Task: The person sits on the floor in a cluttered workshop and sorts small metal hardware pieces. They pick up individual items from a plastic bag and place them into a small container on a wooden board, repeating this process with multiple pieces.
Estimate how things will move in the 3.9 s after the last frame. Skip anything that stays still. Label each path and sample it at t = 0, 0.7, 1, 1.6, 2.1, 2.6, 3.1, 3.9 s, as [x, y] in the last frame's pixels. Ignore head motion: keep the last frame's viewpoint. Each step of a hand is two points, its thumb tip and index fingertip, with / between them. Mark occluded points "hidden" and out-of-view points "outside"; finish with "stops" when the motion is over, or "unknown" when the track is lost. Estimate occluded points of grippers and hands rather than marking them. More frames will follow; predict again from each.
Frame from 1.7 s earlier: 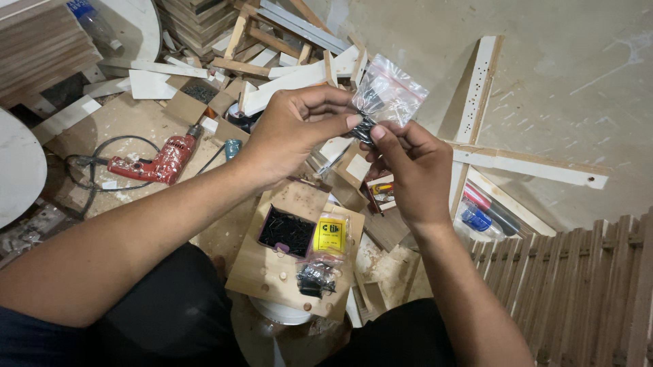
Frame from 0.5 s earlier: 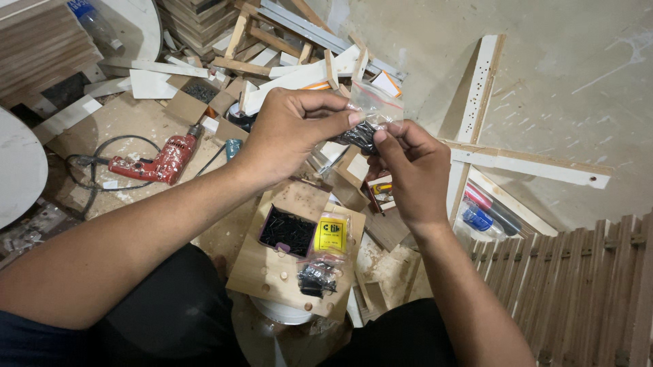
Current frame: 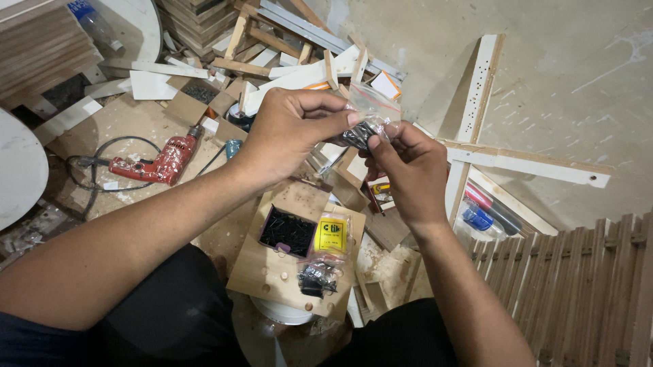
clear zip bag of black screws: [369, 116] [374, 119] [376, 120] [372, 121] [340, 132] [319, 148] [320, 145] [344, 160]
left hand: [356, 115]/[358, 106] [362, 123]/[365, 109] [364, 126]/[367, 112] [359, 124]/[364, 111] [352, 140]/[364, 127] [331, 137]/[341, 147] [344, 176]/[345, 153] [359, 186]/[347, 174]
right hand: [374, 139]/[374, 143] [362, 144]/[363, 147] [367, 144]/[365, 150] [361, 145]/[361, 149] [327, 167]/[326, 166] [294, 199]/[293, 181] [283, 225]/[282, 221] [363, 164]/[362, 159]

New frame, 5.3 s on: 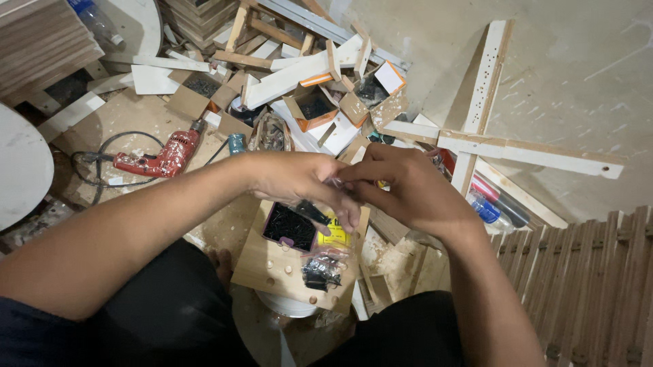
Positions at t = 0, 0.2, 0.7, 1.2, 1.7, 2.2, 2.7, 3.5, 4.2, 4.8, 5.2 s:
clear zip bag of black screws: [320, 202] [328, 195] [335, 179] [340, 163] [347, 163] [374, 142] [372, 140] [374, 118] [379, 136] [380, 142] [367, 155]
black screw: hidden [331, 184] [340, 174] [346, 158] [356, 163] hidden hidden hidden hidden hidden hidden
left hand: [352, 209]/[357, 211] [350, 166]/[366, 194] [353, 135]/[378, 173] [356, 119]/[380, 151] [356, 120]/[382, 155] [367, 189]/[393, 163] [377, 186]/[390, 168] [379, 163]/[380, 137] [377, 115]/[380, 120] [375, 116]/[374, 118] [377, 129]/[379, 130]
right hand: [352, 187]/[336, 179] [359, 179]/[354, 191] [358, 172]/[351, 172] [360, 170]/[350, 160] [382, 166]/[371, 162] [393, 136]/[391, 142] [395, 146]/[396, 137] [401, 129]/[402, 118] [397, 141]/[406, 102] [395, 137]/[399, 128] [377, 145]/[379, 138]

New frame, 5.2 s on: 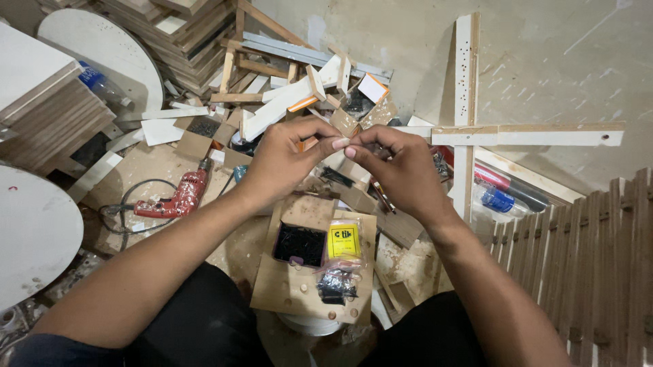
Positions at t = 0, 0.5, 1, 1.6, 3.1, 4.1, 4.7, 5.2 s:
clear zip bag of black screws: [340, 165] [338, 168] [344, 160] [351, 200] [334, 285] stops
left hand: [343, 140]/[346, 141] [339, 140]/[341, 142] [334, 134]/[336, 134] [346, 183]/[345, 183] [299, 253]/[294, 246] [309, 235]/[307, 228] stops
right hand: [349, 154]/[349, 147] [348, 157]/[352, 153] [360, 157]/[362, 151] [355, 192]/[358, 189] [337, 272]/[341, 269] [350, 230]/[348, 233] [361, 220]/[362, 219] [353, 232]/[351, 236]

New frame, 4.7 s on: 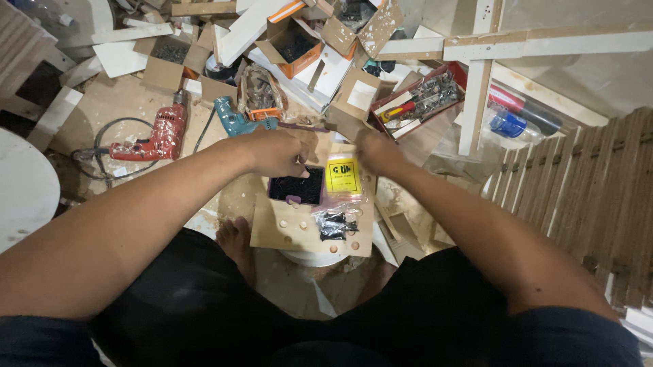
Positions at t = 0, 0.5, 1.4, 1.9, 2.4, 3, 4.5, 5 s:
small clear zip bag: hidden [355, 174] [366, 169] [352, 101] [348, 88] [354, 68] [347, 72] [344, 65]
left hand: [307, 174]/[303, 168] [308, 173]/[302, 164] [307, 168]/[303, 161] [335, 76]/[339, 94] [337, 86]/[339, 86] [363, 94]/[354, 87] [347, 68]/[343, 72] [335, 69]/[328, 69]
right hand: [362, 152]/[363, 150] [354, 164]/[352, 170] [367, 166]/[366, 162] [364, 119]/[359, 99] [351, 107]/[346, 57] [359, 62]/[358, 61] [353, 58]/[348, 67] [357, 82]/[368, 89]

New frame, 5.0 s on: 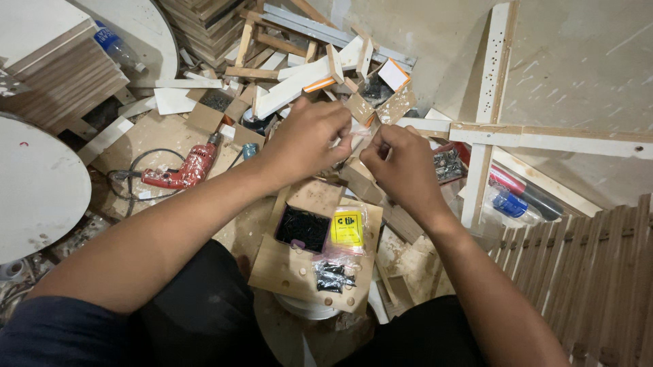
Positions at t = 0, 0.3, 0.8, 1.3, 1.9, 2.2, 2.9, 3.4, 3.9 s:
small clear zip bag: [358, 135] [358, 140] [360, 141] [356, 150] [351, 151] [342, 146] [335, 152] [324, 177] [296, 158]
left hand: [350, 137]/[344, 136] [353, 135]/[355, 132] [355, 140]/[355, 132] [348, 161]/[373, 135] [357, 173]/[357, 144] [348, 161]/[348, 139] [340, 170]/[345, 150] [325, 193]/[325, 181] [302, 174]/[300, 162]
right hand: [367, 149]/[376, 156] [359, 141]/[364, 141] [363, 134]/[360, 141] [372, 149]/[367, 148] [357, 151]/[364, 139] [346, 153]/[340, 145] [329, 188]/[324, 153] [317, 203]/[309, 182] [296, 222]/[296, 216]

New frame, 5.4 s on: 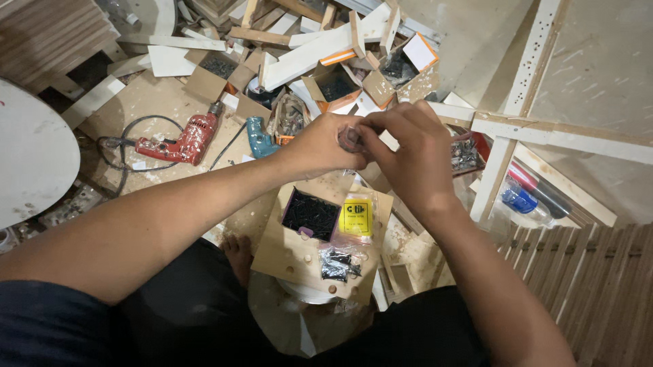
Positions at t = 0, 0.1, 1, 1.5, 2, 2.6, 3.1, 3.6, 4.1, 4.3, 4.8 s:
small clear zip bag: [350, 141] [351, 140] [344, 132] [338, 133] [336, 134] [331, 131] [355, 146] stops
few black screws: hidden hidden hidden hidden hidden [357, 158] [362, 138] [382, 121] [375, 125] [392, 115] [374, 136]
left hand: [369, 163]/[373, 150] [367, 164]/[370, 152] [361, 154]/[362, 139] [357, 155]/[352, 143] [352, 154]/[350, 145] [343, 151]/[344, 139] [369, 171]/[375, 154] [371, 174]/[379, 157] stops
right hand: [361, 125]/[364, 120] [358, 128]/[360, 123] [305, 214]/[307, 200] [304, 212]/[304, 202] [301, 213]/[303, 205] [363, 156]/[361, 149] [370, 145]/[376, 132] [378, 132]/[389, 105] [370, 141]/[383, 114] [387, 125]/[396, 105] [375, 127]/[381, 113]

